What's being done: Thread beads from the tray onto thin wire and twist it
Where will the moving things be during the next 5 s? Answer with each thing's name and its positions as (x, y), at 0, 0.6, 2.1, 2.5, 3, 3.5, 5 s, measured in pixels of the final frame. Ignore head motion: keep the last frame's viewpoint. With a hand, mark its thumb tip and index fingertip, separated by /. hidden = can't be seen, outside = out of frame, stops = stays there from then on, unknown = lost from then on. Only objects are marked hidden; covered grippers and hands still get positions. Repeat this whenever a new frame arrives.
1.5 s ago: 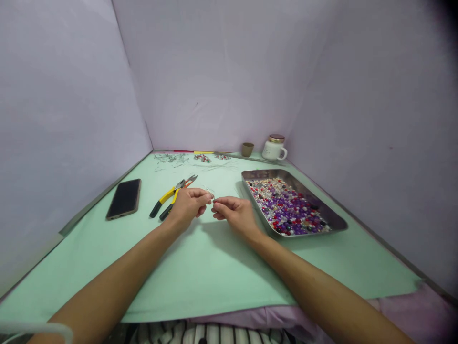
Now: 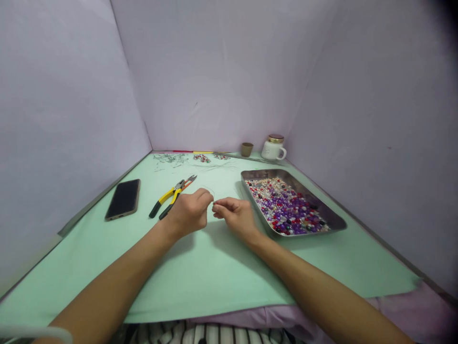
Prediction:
thin wire with red bead: (213, 201) (211, 204) (213, 211) (212, 219) (211, 219) (215, 205) (214, 204)
left hand: (206, 203)/(212, 205) (211, 204)/(209, 210) (208, 210)/(208, 207) (205, 213)/(212, 210) (215, 209)/(211, 213) (211, 205)/(206, 208) (206, 197)/(204, 202)
right hand: (216, 206)/(213, 207) (214, 210)/(209, 209) (216, 211)/(215, 214) (215, 219)/(213, 221) (213, 222)/(214, 225) (218, 206)/(220, 210) (218, 207)/(218, 210)

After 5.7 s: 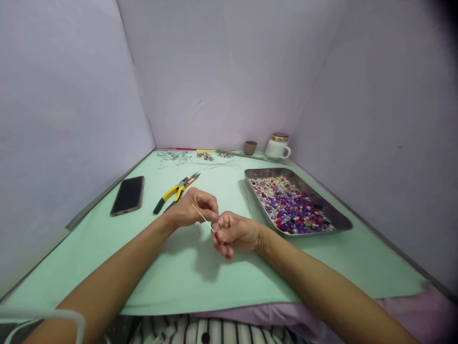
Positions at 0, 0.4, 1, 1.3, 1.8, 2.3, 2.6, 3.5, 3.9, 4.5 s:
thin wire with red bead: (212, 227) (215, 219) (223, 213) (223, 198) (226, 202) (221, 198) (222, 201) (224, 205) (223, 205) (221, 202)
left hand: (220, 216)/(214, 217) (207, 198)/(209, 199) (219, 214)/(221, 217) (222, 202)/(219, 206) (225, 206)/(226, 211) (222, 203)/(221, 208) (222, 206)/(222, 211) (221, 209)/(223, 215) (222, 204)/(223, 208) (221, 204)/(221, 207)
right hand: (219, 235)/(216, 240) (220, 224)/(220, 227) (226, 216)/(224, 218) (230, 193)/(225, 184) (226, 195)/(226, 197) (223, 200)/(221, 197) (223, 203)/(223, 205) (226, 196)/(226, 201) (225, 200)/(223, 203) (222, 204)/(222, 199)

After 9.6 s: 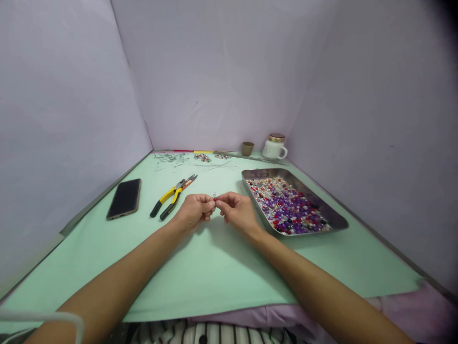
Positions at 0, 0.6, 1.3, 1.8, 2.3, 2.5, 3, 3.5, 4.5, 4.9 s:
left hand: (218, 205)/(214, 209) (218, 204)/(212, 207) (219, 208)/(216, 213) (202, 213)/(201, 217) (216, 215)/(216, 204) (213, 216)/(212, 209) (212, 214)/(211, 216) (216, 210)/(215, 216) (215, 204)/(211, 208) (214, 198)/(209, 206)
right hand: (218, 201)/(215, 203) (217, 203)/(216, 207) (217, 199)/(216, 204) (220, 197)/(223, 202) (213, 205)/(215, 209) (212, 207)/(213, 210) (216, 212)/(216, 198) (219, 209)/(218, 197) (239, 188)/(237, 183) (286, 188)/(278, 186)

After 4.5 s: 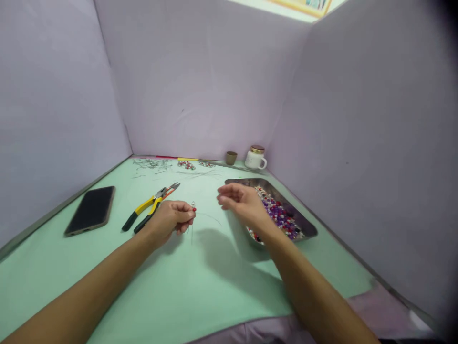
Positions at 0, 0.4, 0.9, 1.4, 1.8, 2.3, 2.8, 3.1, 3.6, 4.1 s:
thin wire with red bead: (194, 210) (192, 206) (193, 206) (194, 207) (194, 208) (184, 198) stops
small bead: hidden hidden hidden hidden hidden (209, 209) (194, 225) stops
left hand: (196, 215)/(190, 220) (194, 209)/(189, 217) (196, 210)/(189, 218) (196, 210)/(189, 219) (196, 211)/(190, 220) (187, 202)/(183, 211) (186, 201)/(185, 209) (187, 202)/(186, 210) (185, 202)/(186, 210) (188, 205)/(187, 213)
right hand: (221, 199)/(218, 193) (265, 198)/(258, 196) (262, 211)/(258, 210) (262, 213)/(257, 210) (265, 205)/(263, 206) (214, 208)/(211, 208) (196, 228)/(195, 223) stops

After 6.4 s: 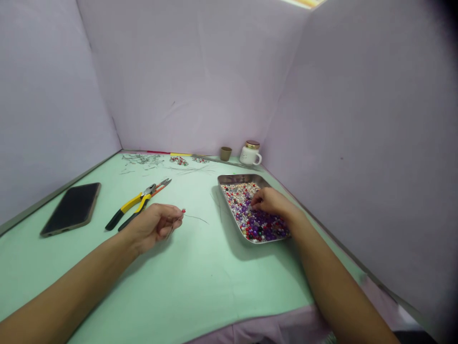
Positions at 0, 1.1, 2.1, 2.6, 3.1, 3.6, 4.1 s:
thin wire with red bead: (184, 212) (160, 193) (168, 197) (173, 200) (181, 218) (177, 255) (189, 213)
left hand: (182, 213)/(178, 217) (166, 194)/(163, 204) (172, 201)/(172, 210) (176, 203)/(173, 213) (180, 220)/(177, 223) (176, 250)/(171, 254) (165, 194)/(172, 199)
right hand: (255, 208)/(251, 208) (189, 218)/(193, 216) (187, 225)/(188, 220) (186, 225)/(188, 222) (188, 223)/(189, 225) (181, 255)/(180, 253) (191, 220)/(190, 218)

